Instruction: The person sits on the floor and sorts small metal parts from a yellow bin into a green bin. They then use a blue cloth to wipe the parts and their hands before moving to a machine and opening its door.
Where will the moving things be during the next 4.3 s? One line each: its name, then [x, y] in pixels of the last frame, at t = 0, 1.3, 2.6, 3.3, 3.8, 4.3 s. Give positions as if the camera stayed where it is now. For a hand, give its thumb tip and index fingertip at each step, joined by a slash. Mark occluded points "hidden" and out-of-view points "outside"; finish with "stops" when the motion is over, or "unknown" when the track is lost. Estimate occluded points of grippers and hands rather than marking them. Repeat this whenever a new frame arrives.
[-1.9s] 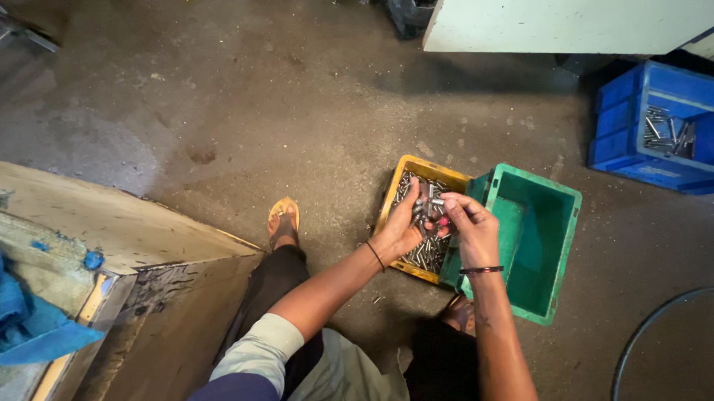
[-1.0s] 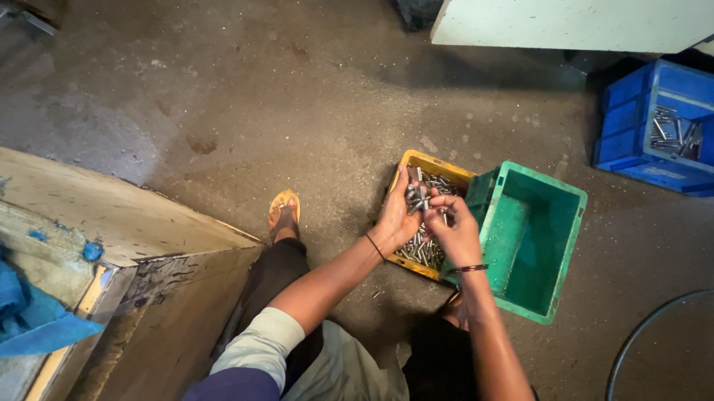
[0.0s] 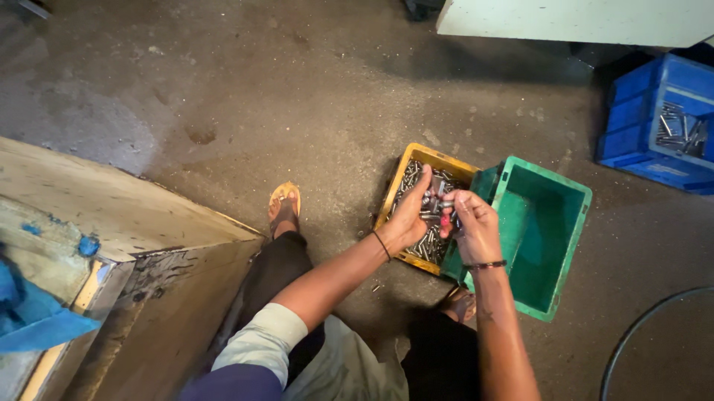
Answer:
left hand: [424, 168]/[439, 197] [425, 169]/[438, 193] [427, 170]/[443, 190] [417, 165]/[444, 186] [412, 164]/[433, 184] [419, 165]/[443, 186]
right hand: [458, 197]/[448, 198] [453, 198]/[446, 196] [452, 198]/[453, 196] [437, 204]/[446, 200] [429, 209]/[429, 195] [446, 202]/[442, 202]

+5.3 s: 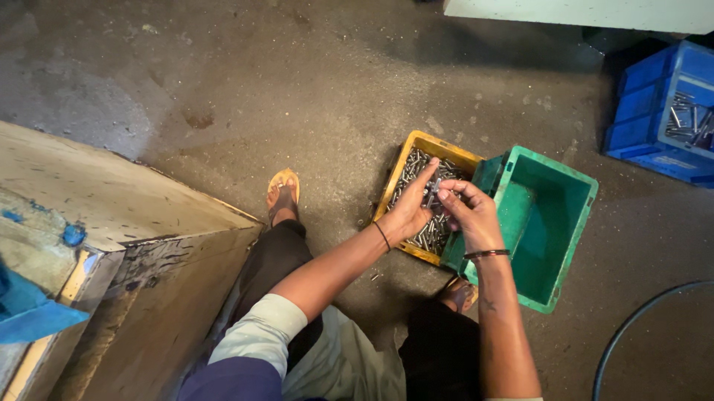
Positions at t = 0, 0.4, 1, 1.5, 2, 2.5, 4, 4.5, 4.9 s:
left hand: [432, 164]/[444, 170] [413, 153]/[437, 172] [422, 157]/[450, 178] [427, 155]/[455, 178] [425, 158]/[457, 171] [429, 157]/[453, 174] [430, 160]/[455, 173] [428, 160]/[463, 175] [424, 155]/[457, 172]
right hand: [442, 193]/[442, 188] [457, 195]/[456, 190] [443, 196]/[445, 188] [459, 193]/[451, 187] [444, 185]/[454, 180] [442, 197]/[442, 188] [444, 194]/[442, 190] [436, 198]/[454, 190] [455, 194]/[449, 187]

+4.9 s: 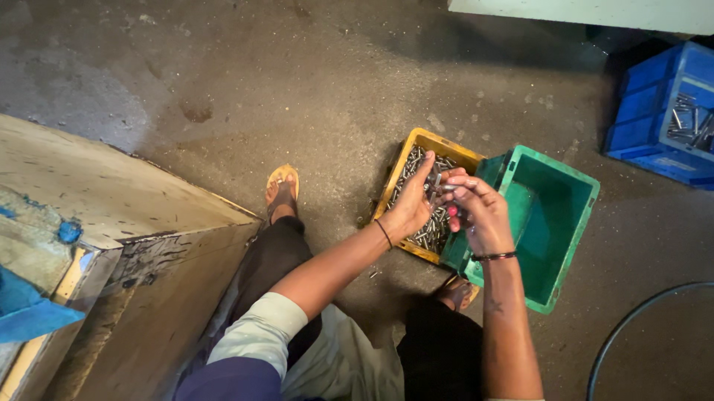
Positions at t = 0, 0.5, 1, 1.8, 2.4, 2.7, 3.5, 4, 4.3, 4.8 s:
square slotted metal gauge plate: hidden hidden [436, 160] [442, 173] [437, 170] [429, 162] [426, 149] [428, 166] [432, 170] [435, 174]
handful of small metal pins: [437, 190] [436, 186] [435, 177] [443, 185] [437, 182] [428, 179] hidden hidden hidden hidden
left hand: [428, 151]/[460, 168] [422, 151]/[454, 169] [420, 156]/[452, 165] [430, 154]/[444, 169] [425, 151]/[446, 173] [414, 149]/[441, 167] [405, 146]/[420, 156] [414, 147]/[432, 166] [422, 149]/[434, 173] [429, 155]/[447, 182]
right hand: [458, 191]/[452, 183] [464, 190]/[457, 185] [427, 190]/[438, 189] [458, 181]/[453, 176] [463, 176]/[448, 175] [451, 179]/[442, 180] [435, 177]/[430, 179] [439, 180]/[436, 174] [445, 184]/[442, 178] [440, 181]/[436, 176]

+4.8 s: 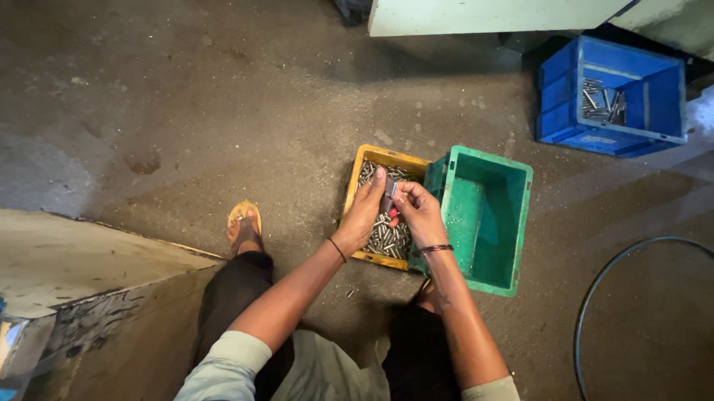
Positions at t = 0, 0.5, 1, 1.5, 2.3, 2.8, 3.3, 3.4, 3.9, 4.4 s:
square slotted metal gauge plate: [388, 188] [382, 176] [389, 218] [373, 234] [384, 238] [387, 242] [370, 242] stops
left hand: [378, 171]/[399, 194] [370, 166]/[383, 173] [387, 212]/[387, 215] [371, 233]/[371, 226] [382, 241]/[380, 238] [386, 238]/[381, 235] [373, 245]/[367, 236] stops
right hand: [395, 194]/[390, 190] [411, 196]/[409, 189] [388, 227]/[396, 220] [375, 247]/[382, 239] [386, 246]/[394, 241] [386, 246]/[390, 245] [372, 245]/[378, 242] stops

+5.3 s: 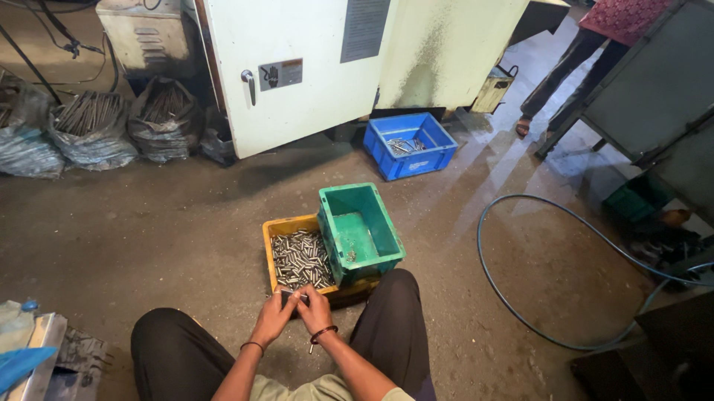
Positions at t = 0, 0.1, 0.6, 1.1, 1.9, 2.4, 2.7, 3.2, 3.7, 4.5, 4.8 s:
square slotted metal gauge plate: [291, 294] [292, 295] [298, 295] [301, 293] [298, 296] [298, 295] [299, 294] [315, 292] [351, 269] [349, 263] [349, 262]
left hand: [297, 293]/[289, 292] [297, 294]/[289, 293] [288, 295]/[290, 284] [275, 303]/[289, 281] [281, 306]/[289, 287] [289, 304]/[289, 287] [291, 304]/[290, 287] [291, 307]/[293, 293] [296, 311]/[298, 300] stops
right hand: [296, 297]/[300, 294] [296, 298]/[300, 294] [295, 297]/[302, 293] [296, 295]/[303, 292] [297, 298]/[304, 293] [298, 298]/[303, 294] [298, 297]/[303, 293] [321, 284]/[321, 282] [352, 266]/[365, 259] [351, 257]/[354, 265] [365, 265]/[368, 272]

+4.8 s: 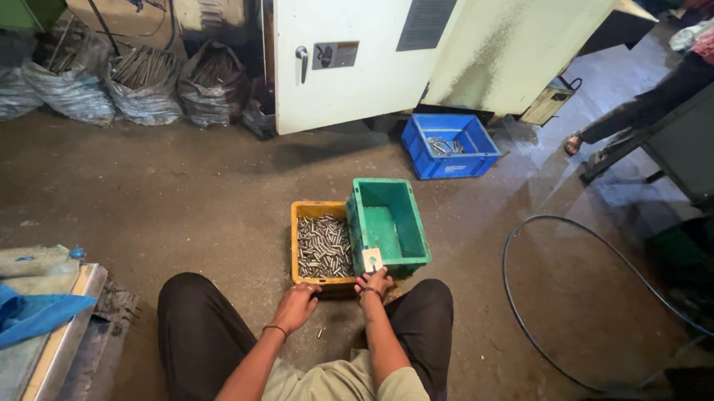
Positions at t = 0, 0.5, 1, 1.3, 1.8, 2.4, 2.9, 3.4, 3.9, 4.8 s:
blue cloth: [28, 314] [28, 314] [28, 314] [28, 314] outside [298, 318] [291, 314] [323, 289] [293, 308] [318, 302]
square slotted metal gauge plate: [373, 260] [369, 274] stops
left hand: [315, 300]/[318, 289] [325, 288]/[325, 273] [298, 223]/[296, 203] [63, 206]/[11, 171] [34, 248]/[21, 214] [288, 264]/[291, 254] [288, 286]/[312, 277] [311, 285]/[298, 262] [288, 278]/[303, 282] [302, 278]/[287, 262]
right hand: [386, 264]/[388, 272] [351, 279]/[345, 280] [329, 273]/[328, 272] [317, 274]/[317, 272] [319, 267]/[320, 259] [322, 289]/[294, 296] [291, 288]/[303, 275] [339, 258]/[329, 260] [310, 282]/[301, 287] [346, 276]/[334, 270]

